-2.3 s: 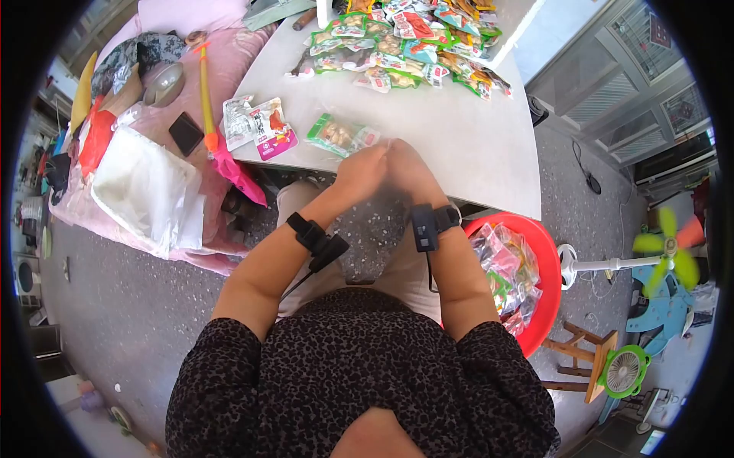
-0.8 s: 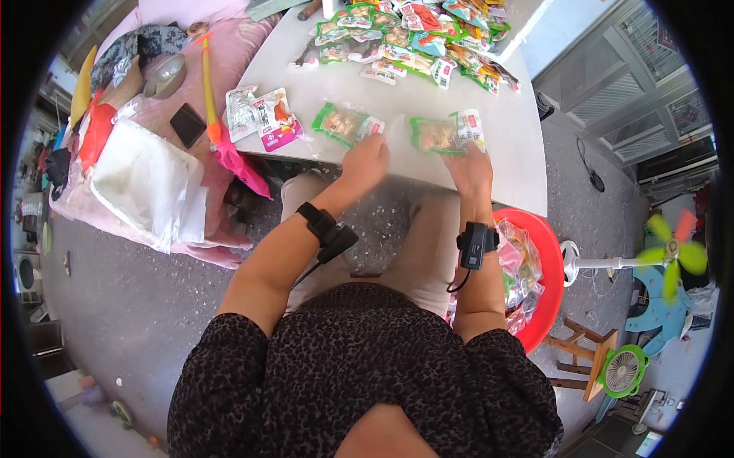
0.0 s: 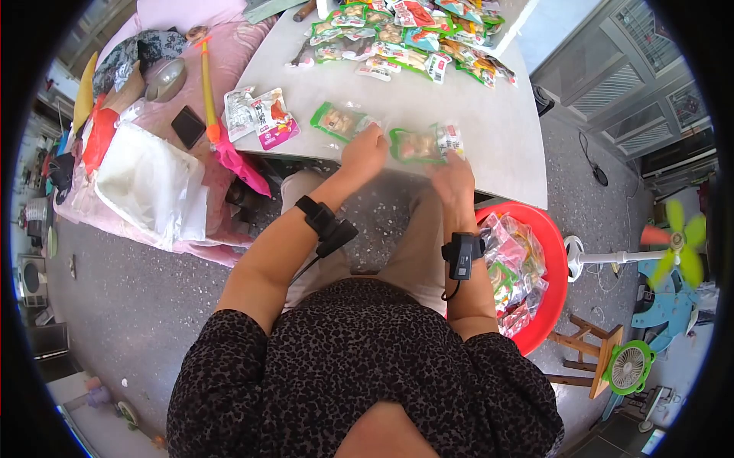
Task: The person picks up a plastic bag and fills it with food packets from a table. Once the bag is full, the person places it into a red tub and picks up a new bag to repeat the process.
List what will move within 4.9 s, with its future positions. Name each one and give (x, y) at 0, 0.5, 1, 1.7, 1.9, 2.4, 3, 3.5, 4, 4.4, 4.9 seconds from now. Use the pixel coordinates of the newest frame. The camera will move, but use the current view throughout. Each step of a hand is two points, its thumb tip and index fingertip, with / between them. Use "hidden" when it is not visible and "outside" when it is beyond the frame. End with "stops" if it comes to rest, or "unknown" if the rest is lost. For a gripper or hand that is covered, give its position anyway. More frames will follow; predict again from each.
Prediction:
clear zip bag with green packets: (350, 127) (359, 127) (351, 133) (341, 127) (338, 126) (336, 125) (333, 121) (335, 123) (335, 126) (334, 125) (338, 132)
green snack packet: (427, 143) (419, 133) (366, 140) (332, 129) (331, 128) (334, 124) (329, 117) (330, 121) (327, 131) hidden hidden
green snack packet: (391, 35) (391, 35) (391, 35) (391, 35) (391, 35) (391, 35) (388, 35) (422, 98) (409, 109) (441, 141) (397, 175)
green packet of pale strips: (412, 60) (412, 60) (412, 60) (412, 60) (412, 60) (412, 60) (412, 60) (432, 78) stops
left hand: (381, 137)/(379, 138) (396, 135)/(390, 136) (390, 144)/(385, 143) (381, 143)/(379, 142) (375, 140)/(373, 141) (373, 149)/(370, 150) (373, 148)/(372, 145) (374, 149)/(371, 148) (377, 148)/(374, 148) (360, 146)/(358, 145) (369, 149)/(366, 151)
right hand: (448, 151)/(444, 140) (436, 146)/(430, 135) (403, 151)/(398, 155) (367, 148)/(361, 144) (374, 148)/(369, 147) (426, 85)/(433, 78) (394, 58)/(393, 52) (452, 112)/(454, 105) (424, 114)/(428, 105) (462, 142)/(462, 132) (417, 168)/(416, 156)

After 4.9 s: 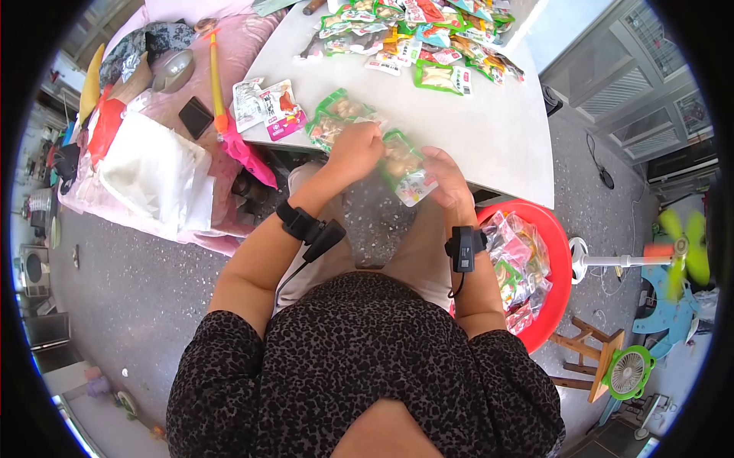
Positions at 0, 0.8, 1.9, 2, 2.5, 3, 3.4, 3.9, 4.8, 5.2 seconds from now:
clear zip bag with green packets: (346, 124) (345, 123) (346, 122) (351, 116) (351, 112) (367, 122) (366, 126) (376, 133) (415, 224) (535, 254)
green snack packet: (405, 167) (365, 139) hidden hidden hidden hidden hidden hidden hidden hidden
left hand: (378, 141)/(375, 143) (380, 149)/(378, 145) (379, 152)/(380, 142) (378, 150)/(378, 141) (381, 147)/(380, 142) (390, 168)/(399, 154) (386, 179)/(386, 158) (365, 170)/(370, 162) (373, 187)/(383, 187) (338, 194)/(342, 195)
right hand: (425, 162)/(424, 150) (392, 158)/(387, 155) (359, 149)/(360, 146) (362, 139)/(360, 136) (382, 122)/(369, 125) (397, 124)/(386, 122) (385, 142)/(379, 139) (428, 173)/(447, 154) (446, 225)/(449, 220) (554, 264)/(551, 267)

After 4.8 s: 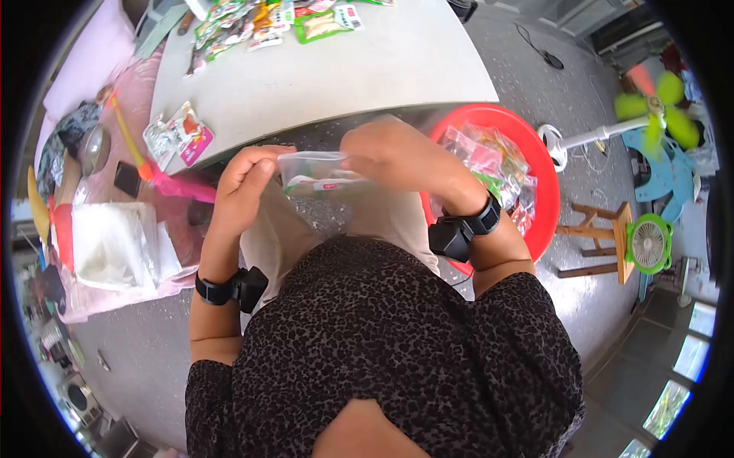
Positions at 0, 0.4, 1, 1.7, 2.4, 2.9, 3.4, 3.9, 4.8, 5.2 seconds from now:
clear zip bag with green packets: (323, 175) (494, 153) (515, 231) (502, 217) hidden hidden hidden hidden hidden hidden
clear zip bag: hidden hidden hidden hidden hidden (106, 244) (105, 246) (105, 250) (211, 135) (239, 131)
left hand: (266, 161)/(279, 155) (266, 181)/(271, 179) (264, 184)/(266, 182) (262, 187)/(263, 185) (135, 224)/(135, 222) (126, 247)/(126, 251) (125, 258)/(126, 258) (109, 253)/(114, 261) (257, 100)/(249, 115) (283, 93)/(279, 105)
right hand: (354, 161)/(359, 154) (519, 156)/(518, 160) (541, 227)/(540, 232) (490, 223)/(492, 221) (364, 151)/(362, 137) (365, 150)/(363, 139) (366, 150)/(363, 139) (371, 148)/(368, 138) (263, 116)/(262, 109) (280, 114)/(279, 111)

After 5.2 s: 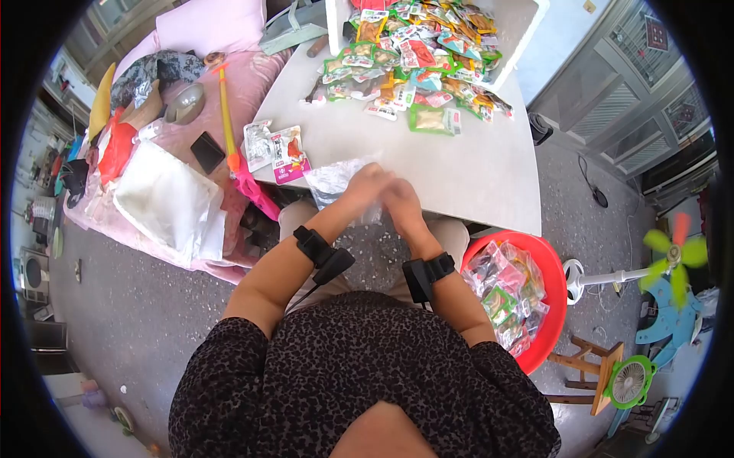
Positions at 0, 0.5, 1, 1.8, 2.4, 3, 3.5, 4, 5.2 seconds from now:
green packet of pale strips: (435, 120) (435, 120) (435, 120) (430, 122) (430, 132) (457, 142) (457, 142) (457, 142) hidden
clear zip bag: (346, 187) (351, 184) (348, 142) (346, 144) (344, 145) (342, 145) (340, 144) (341, 142) (346, 139)
yellow snack packet: hidden hidden (393, 91) (393, 91) (393, 91) (393, 91) (387, 102) (409, 141) (390, 145)
left hand: (390, 174)/(383, 181) (390, 172)/(381, 179) (372, 163)/(371, 158) (363, 168)/(361, 168) stops
right hand: (382, 189)/(381, 186) (389, 182)/(384, 182) (392, 166)/(389, 165) (444, 122)/(454, 109) (451, 134)/(450, 130) (415, 105)/(415, 105) (403, 115)/(404, 103) (437, 116)/(444, 115) (432, 89)/(435, 82)

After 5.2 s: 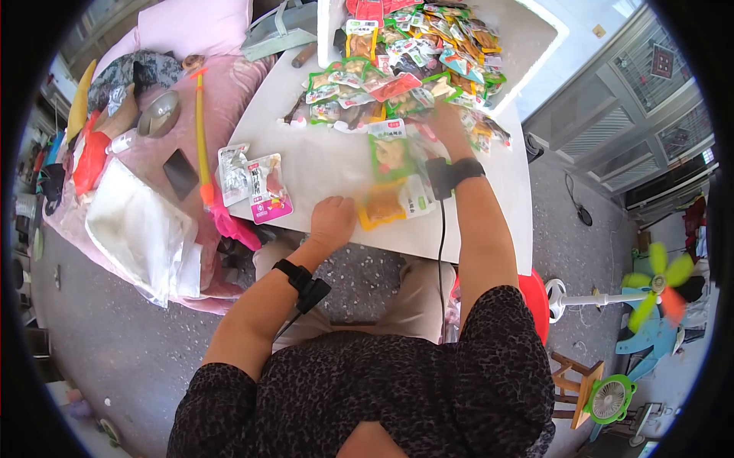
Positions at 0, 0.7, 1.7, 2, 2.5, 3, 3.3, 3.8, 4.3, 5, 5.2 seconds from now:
clear zip bag: (333, 179) (332, 179) (327, 180) (330, 182) (334, 191) (334, 198) (332, 207) (325, 229) (317, 252) (318, 279) (318, 280)
yellow snack packet: (396, 203) (396, 203) (396, 203) (396, 203) (396, 203) (392, 249) (393, 257) (394, 277) (400, 291) (404, 304) (408, 311)
green packet with white label: (390, 151) (374, 147) (374, 147) hidden hidden hidden hidden hidden hidden hidden hidden
green packet with white label: hidden (334, 110) (334, 110) (333, 119) (355, 153) (342, 176) stops
left hand: (351, 211)/(348, 210) (353, 211)/(350, 210) (352, 212)/(349, 209) (351, 213)/(349, 210) (350, 212)/(349, 210) (351, 212)/(349, 209) (350, 228)/(347, 226) (350, 242)/(348, 239) (354, 249)/(354, 245) (359, 274)/(356, 272) (357, 276)/(353, 274)
right hand: (430, 116)/(433, 107) (406, 111)/(405, 109) (346, 97)/(361, 86) (349, 125)/(358, 115) (394, 134)/(401, 130) (432, 255)/(439, 247) (413, 265)/(416, 255) (414, 269)/(411, 254) (423, 281)/(418, 260) (431, 287)/(425, 270) (435, 290)/(433, 274)

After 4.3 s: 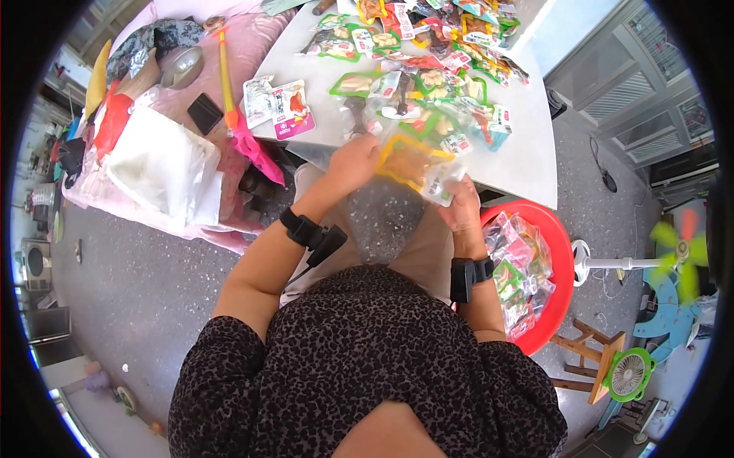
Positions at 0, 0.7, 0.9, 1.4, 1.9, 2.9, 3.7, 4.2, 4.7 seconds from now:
clear zip bag: (337, 155) (338, 178) (338, 182) (354, 177) (336, 167) (319, 126) (317, 112) stops
yellow snack packet: (421, 168) (426, 183) (429, 184) (380, 176) (341, 169) (329, 130) (321, 123) stops
left hand: (375, 150)/(375, 149) (379, 171)/(377, 172) (378, 175)/(373, 177) (397, 184)/(395, 181) (397, 197)/(397, 191) (346, 151)/(343, 147) (337, 118)/(337, 118) (344, 119)/(344, 120) (347, 122)/(347, 120)
right hand: (446, 183)/(440, 162) (455, 191)/(448, 173) (458, 191)/(456, 175) (405, 186)/(400, 176) (377, 180)/(372, 163) (354, 139)/(346, 122) (380, 111)/(386, 95) (406, 85)/(413, 82) (483, 89)/(487, 84)

